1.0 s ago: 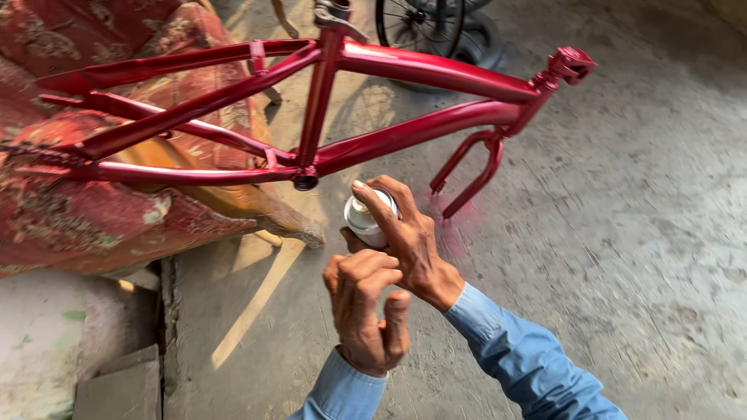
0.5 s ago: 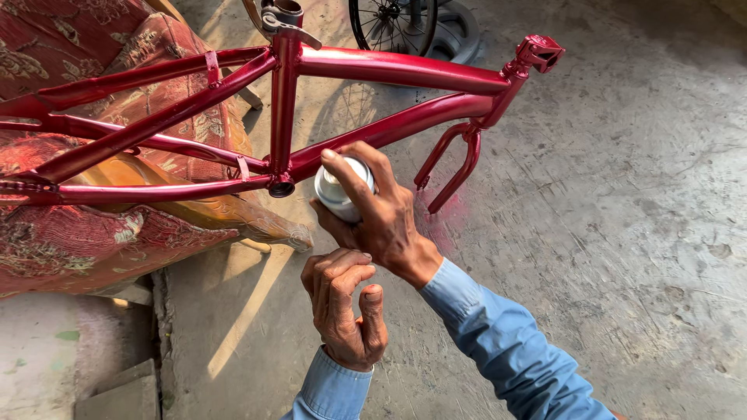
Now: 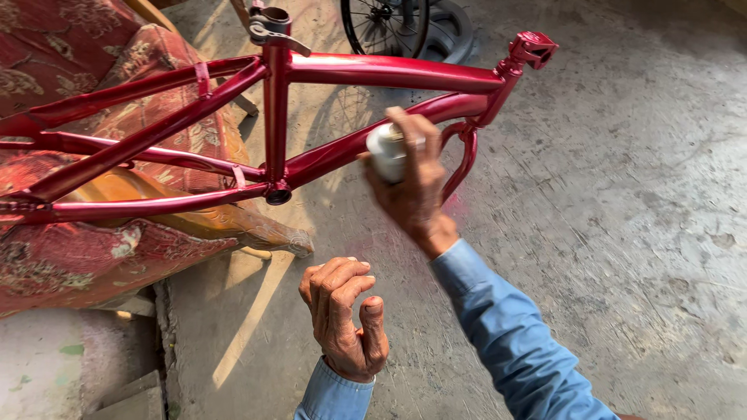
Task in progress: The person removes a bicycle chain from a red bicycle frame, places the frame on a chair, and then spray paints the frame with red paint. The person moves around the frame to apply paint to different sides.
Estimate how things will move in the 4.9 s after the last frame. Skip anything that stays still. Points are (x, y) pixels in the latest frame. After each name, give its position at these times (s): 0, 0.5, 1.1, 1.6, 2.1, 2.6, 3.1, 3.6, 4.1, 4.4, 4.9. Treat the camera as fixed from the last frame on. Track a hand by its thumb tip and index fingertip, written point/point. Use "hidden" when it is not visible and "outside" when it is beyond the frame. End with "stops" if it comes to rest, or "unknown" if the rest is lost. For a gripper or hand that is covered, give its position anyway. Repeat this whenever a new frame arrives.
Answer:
white spray paint can: (390, 153) (521, 150) (322, 158) (519, 145) (497, 155) (525, 157) (515, 160) (468, 176) (494, 194) (714, 147) hidden
left hand: (375, 298)/(370, 280) (385, 302)/(381, 283) (390, 326)/(383, 304) (395, 313)/(391, 295) (381, 321)/(376, 302) (388, 321)/(386, 303) (395, 318)/(392, 304) (435, 324)/(414, 296) (514, 323)/(430, 224) outside/(602, 166) unknown
right hand: (365, 154)/(395, 113) (506, 136)/(547, 112) (301, 163)/(324, 123) (501, 138)/(543, 108) (485, 147)/(524, 118) (506, 148)/(554, 123) (496, 153)/(541, 127) (448, 174)/(491, 140) (458, 216)/(532, 110) (677, 172)/outside unknown

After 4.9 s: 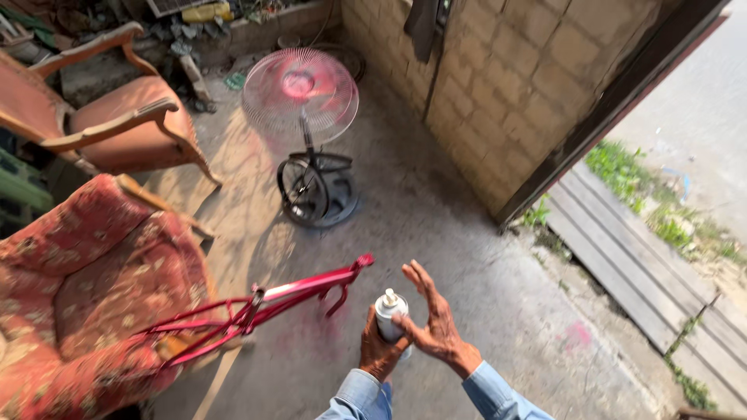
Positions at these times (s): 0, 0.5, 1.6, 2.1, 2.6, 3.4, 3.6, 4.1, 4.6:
white spray paint can: (392, 317) (419, 175) (462, 55) (425, 44) (411, 39) (410, 74) (415, 106) (445, 234) (471, 406)
translucent spray can cap: hidden hidden hidden hidden hidden (407, 31) (416, 65) (456, 211) outside
left hand: (411, 331)/(392, 303) (439, 183)/(417, 165) (482, 53)/(450, 48) (445, 40)/(416, 38) (427, 37)/(401, 33) (428, 58)/(391, 76) (431, 87)/(393, 106) (450, 207)/(422, 241) (459, 363)/outside
right hand: (394, 318)/(416, 262) (473, 118)/(490, 78) unknown

